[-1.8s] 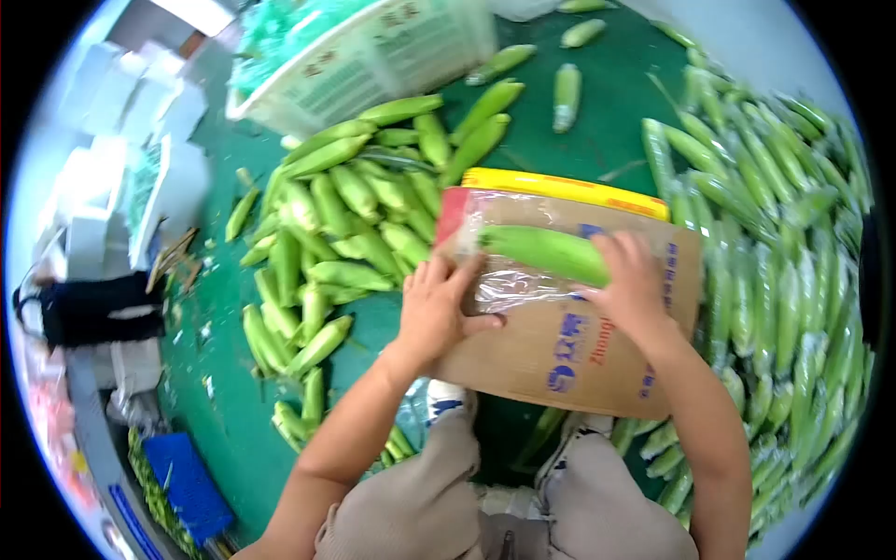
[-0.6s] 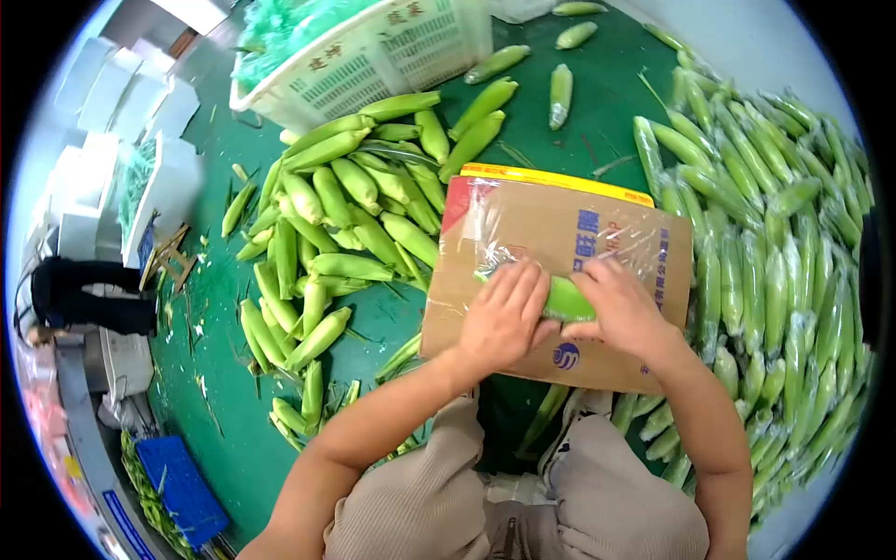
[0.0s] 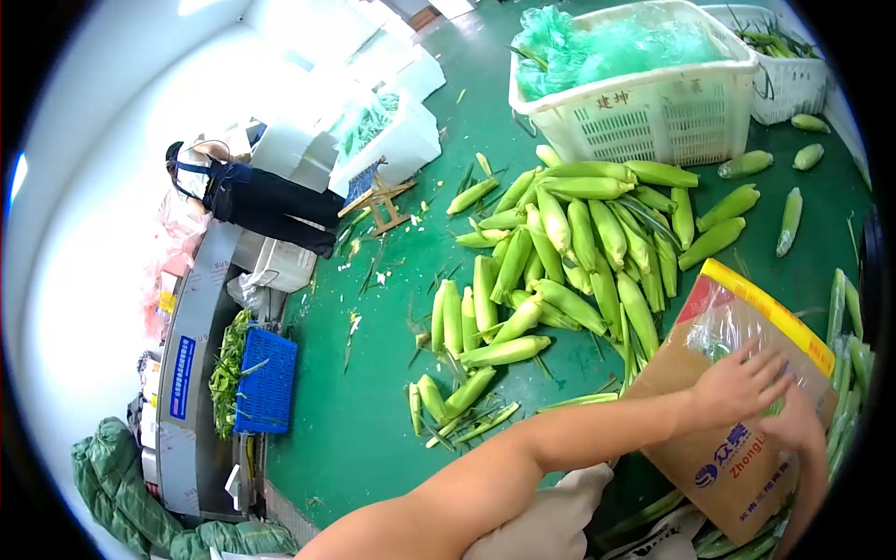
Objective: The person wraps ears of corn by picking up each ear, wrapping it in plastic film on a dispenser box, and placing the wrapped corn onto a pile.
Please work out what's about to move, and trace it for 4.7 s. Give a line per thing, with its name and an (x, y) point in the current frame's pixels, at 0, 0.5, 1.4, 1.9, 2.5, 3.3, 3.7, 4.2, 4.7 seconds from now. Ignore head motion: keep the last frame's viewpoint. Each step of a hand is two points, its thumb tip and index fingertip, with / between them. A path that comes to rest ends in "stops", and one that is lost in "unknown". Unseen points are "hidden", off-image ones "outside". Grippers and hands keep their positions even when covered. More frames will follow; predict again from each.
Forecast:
ear of corn: (749, 385) (697, 496) (689, 449) hidden hidden hidden hidden hidden hidden
ear of corn: (518, 322) (518, 322) (515, 319) (514, 317) (573, 297) (750, 359) (733, 411) (764, 337) (736, 419)
clear plastic film: (728, 336) (725, 371) (737, 369) (737, 369) (737, 369) (718, 375) (737, 364) (736, 316) (720, 354)
left hand: (754, 401)/(778, 375) (667, 508)/(683, 489) (704, 457)/(719, 404) (524, 347)/(508, 331) (580, 331)/(574, 285) (693, 407)/(714, 355) (692, 383)/(706, 376) (762, 349)/(779, 310) (723, 427)/(736, 411)
right hand: (757, 420)/(766, 377) (735, 412)/(742, 371) (659, 523)/(688, 448) unknown

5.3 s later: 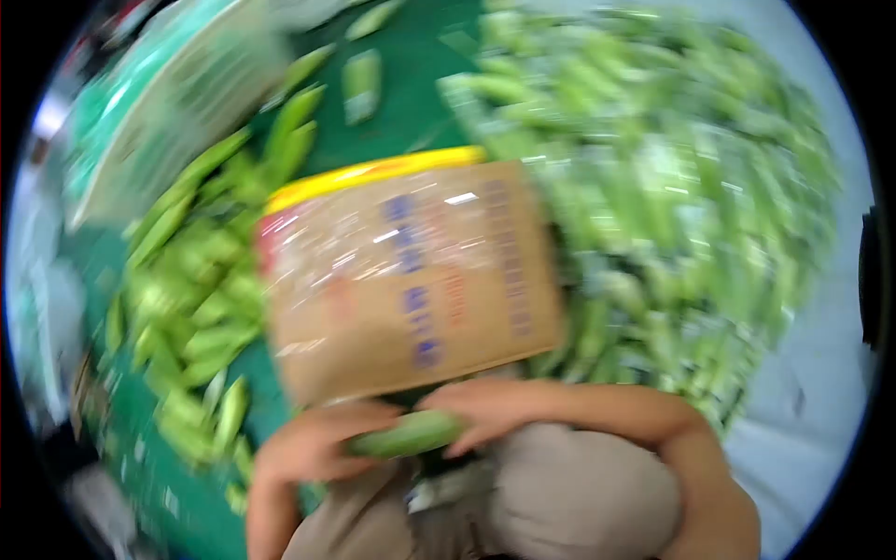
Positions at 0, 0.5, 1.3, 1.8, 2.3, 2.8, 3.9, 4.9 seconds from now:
ear of corn: (231, 413) (231, 413) (281, 262) (361, 233) (392, 219) (388, 261) (495, 453) (376, 298)
clear plastic film: (385, 245) (385, 245) (392, 231) (371, 212) (334, 244) (356, 230) (380, 238) (448, 231)
left hand: (373, 464)/(394, 421) (302, 330)/(301, 330) (284, 300)/(254, 247) (382, 251)/(383, 197) (278, 280)/(273, 273) (390, 261)/(372, 220) (407, 457)/(429, 414) (392, 347)/(375, 304)
right hand: (453, 454)/(419, 409) (543, 249)/(540, 213) (488, 252)/(460, 226) (404, 247)/(400, 203) (434, 249)/(430, 195) (410, 274)/(403, 214) (363, 296)/(337, 270) (451, 366)/(425, 321)

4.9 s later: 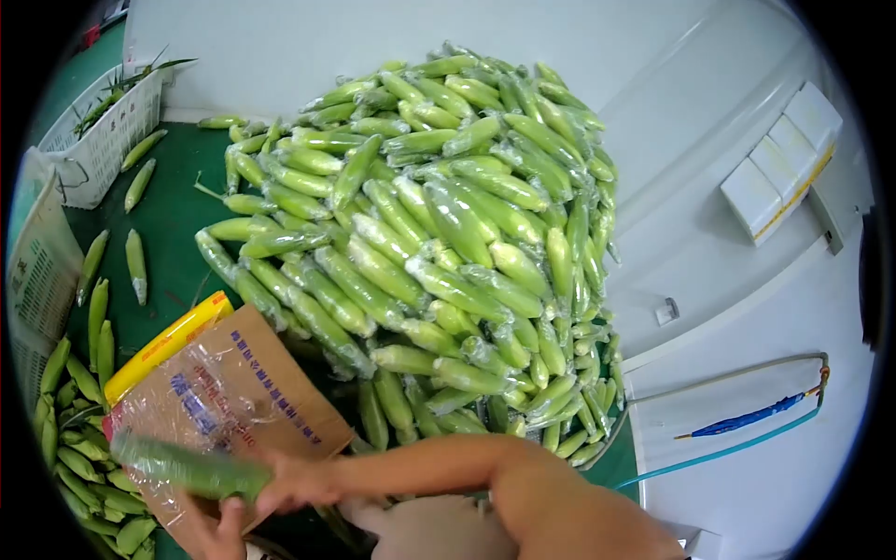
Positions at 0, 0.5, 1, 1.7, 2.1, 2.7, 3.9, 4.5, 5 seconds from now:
ear of corn: (193, 468) (603, 103) hidden hidden hidden hidden hidden hidden hidden
ear of corn: hidden hidden hidden (191, 400) (169, 417) (208, 483) (322, 553) (184, 520) (520, 107)
clear plastic film: (196, 406) (196, 406) (196, 406) (176, 427) (144, 404) (158, 444) (164, 447) (184, 417) (184, 417)

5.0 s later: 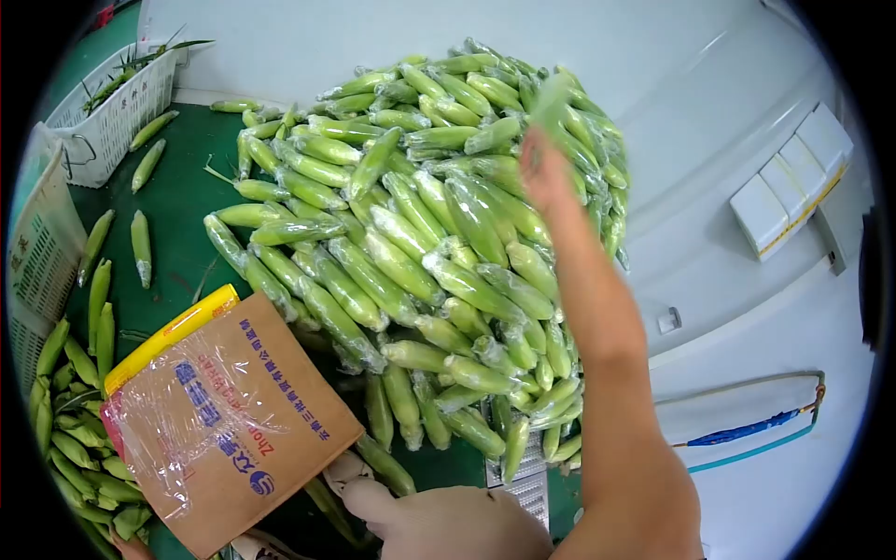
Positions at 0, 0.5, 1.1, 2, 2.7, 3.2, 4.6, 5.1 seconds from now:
ear of corn: hidden hidden (178, 410) (176, 408) (194, 464) (152, 392) (207, 511) hidden
clear plastic film: (189, 406) (189, 406) (204, 414) (171, 381) (153, 435) (152, 380) (197, 408) (197, 408)
left hand: (123, 527)/(106, 523) outside/(135, 552) (193, 429)/(174, 380) (196, 425)/(181, 379) (148, 492)/(147, 486) (87, 366)/(80, 345) (166, 507)/(157, 472) unknown
right hand: (540, 132)/(536, 134) (292, 349)/(282, 318) (277, 414)/(252, 404) (202, 391)/(197, 364) (252, 456)/(229, 424) (194, 411)/(172, 372) (274, 549)/(231, 507) unknown

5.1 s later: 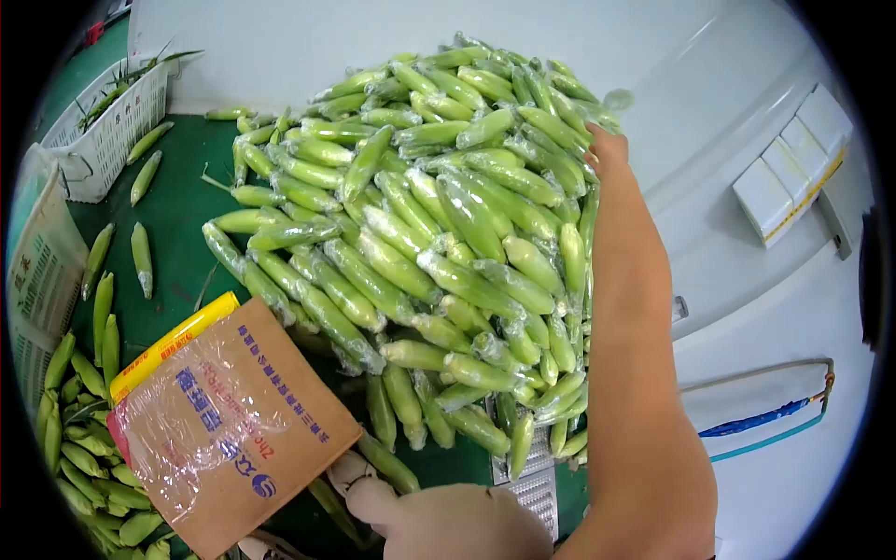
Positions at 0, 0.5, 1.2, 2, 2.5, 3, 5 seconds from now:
ear of corn: hidden hidden (201, 411) (209, 471) (153, 391) (222, 441) hidden
clear plastic film: (196, 413) (196, 413) (174, 403) (168, 436) (152, 381) (182, 401) (196, 417)

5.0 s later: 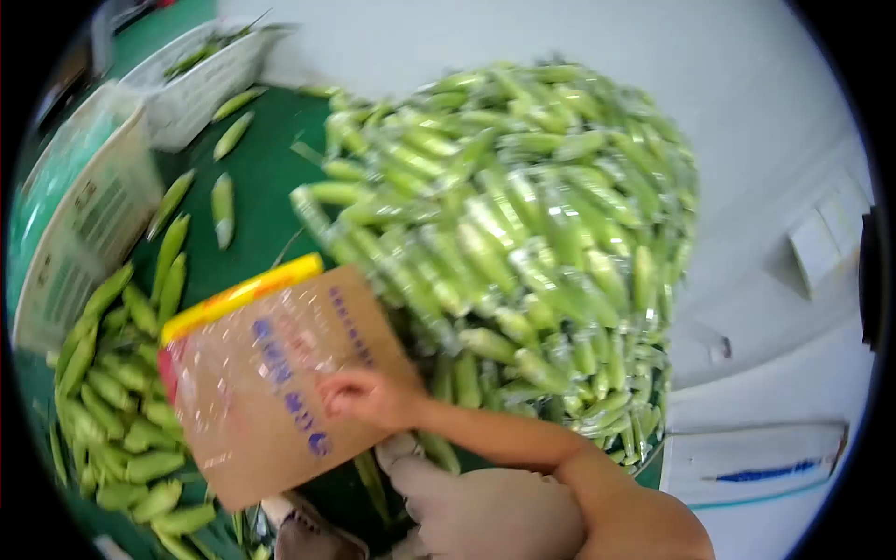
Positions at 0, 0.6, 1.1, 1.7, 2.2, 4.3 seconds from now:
ear of corn: hidden outside (270, 344) (241, 345) (270, 399) (484, 181)
clear plastic film: (259, 371) (259, 371) (276, 326) (244, 357) (257, 355) (267, 360)
left hand: (247, 559)/outside outside (254, 368)/(246, 330) (201, 397)/(194, 383) (269, 409)/(253, 387) (254, 445)/(243, 427)
right hand: (337, 403)/(325, 395) (374, 377)/(344, 341) (328, 336)/(327, 319) (275, 357)/(266, 317) (290, 415)/(270, 365) (455, 252)/(450, 248)

